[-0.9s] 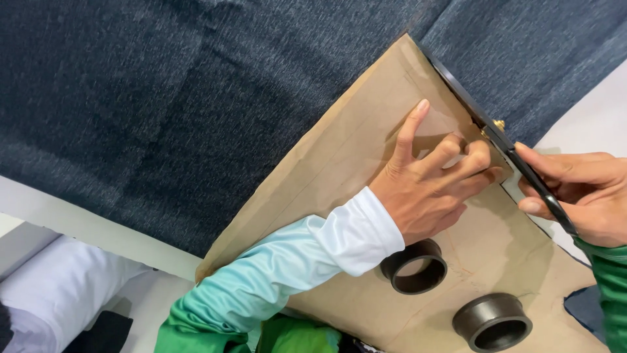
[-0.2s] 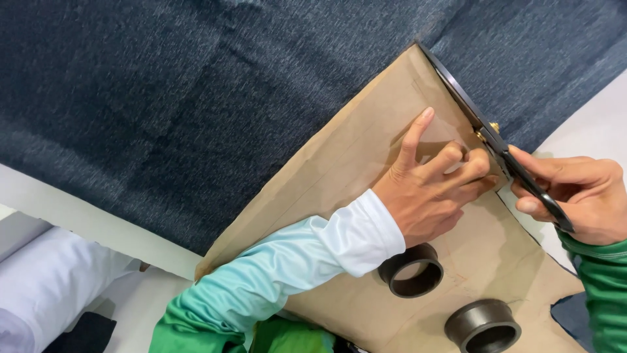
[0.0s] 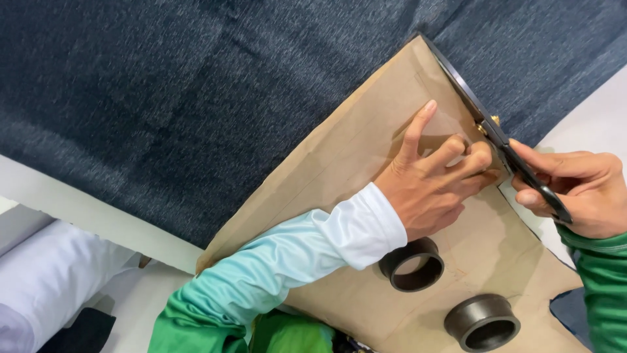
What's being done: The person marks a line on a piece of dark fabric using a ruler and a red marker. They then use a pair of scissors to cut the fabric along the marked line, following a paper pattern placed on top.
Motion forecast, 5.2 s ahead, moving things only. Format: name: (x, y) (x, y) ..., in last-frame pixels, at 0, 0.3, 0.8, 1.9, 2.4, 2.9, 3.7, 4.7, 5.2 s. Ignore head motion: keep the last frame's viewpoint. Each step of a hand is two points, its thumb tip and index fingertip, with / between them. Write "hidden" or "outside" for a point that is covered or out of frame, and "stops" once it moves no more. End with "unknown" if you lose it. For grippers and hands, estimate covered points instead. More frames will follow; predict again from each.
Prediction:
large black tailor's scissors: (490, 128) (500, 130) (545, 330) outside outside outside (190, 291) (187, 276) (196, 261)
brown paper pattern: (433, 221) (433, 221) (433, 221) (455, 279) (463, 315) (364, 346) stops
left hand: (460, 180)/(493, 164) (459, 194)/(498, 169) (447, 203)/(487, 174) (284, 253)/(293, 235) (419, 345)/(435, 348) (185, 201)/(185, 209) (190, 248)/(187, 248) (188, 244)/(187, 250) (181, 247)/(181, 254)
right hand: (518, 200)/(516, 143) (531, 207)/(525, 148) outside/(531, 352) outside outside outside (134, 352)/(182, 309) (122, 329)/(169, 304) (138, 311)/(185, 285)

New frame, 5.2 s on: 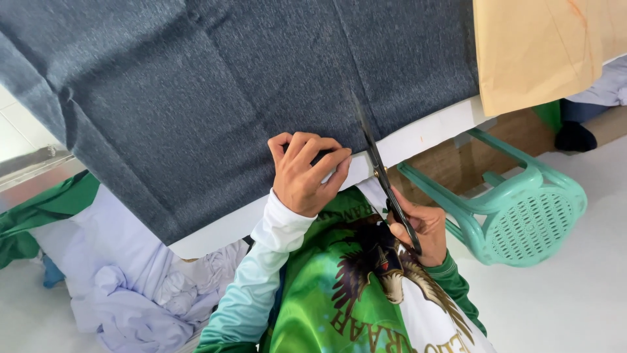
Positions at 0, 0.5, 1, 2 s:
large black tailor's scissors: (380, 174) (379, 156) (375, 135) (361, 87)
right hand: (388, 225)/(393, 191) (390, 212)/(390, 178) (385, 195)/(386, 160) (377, 148)/(374, 116)

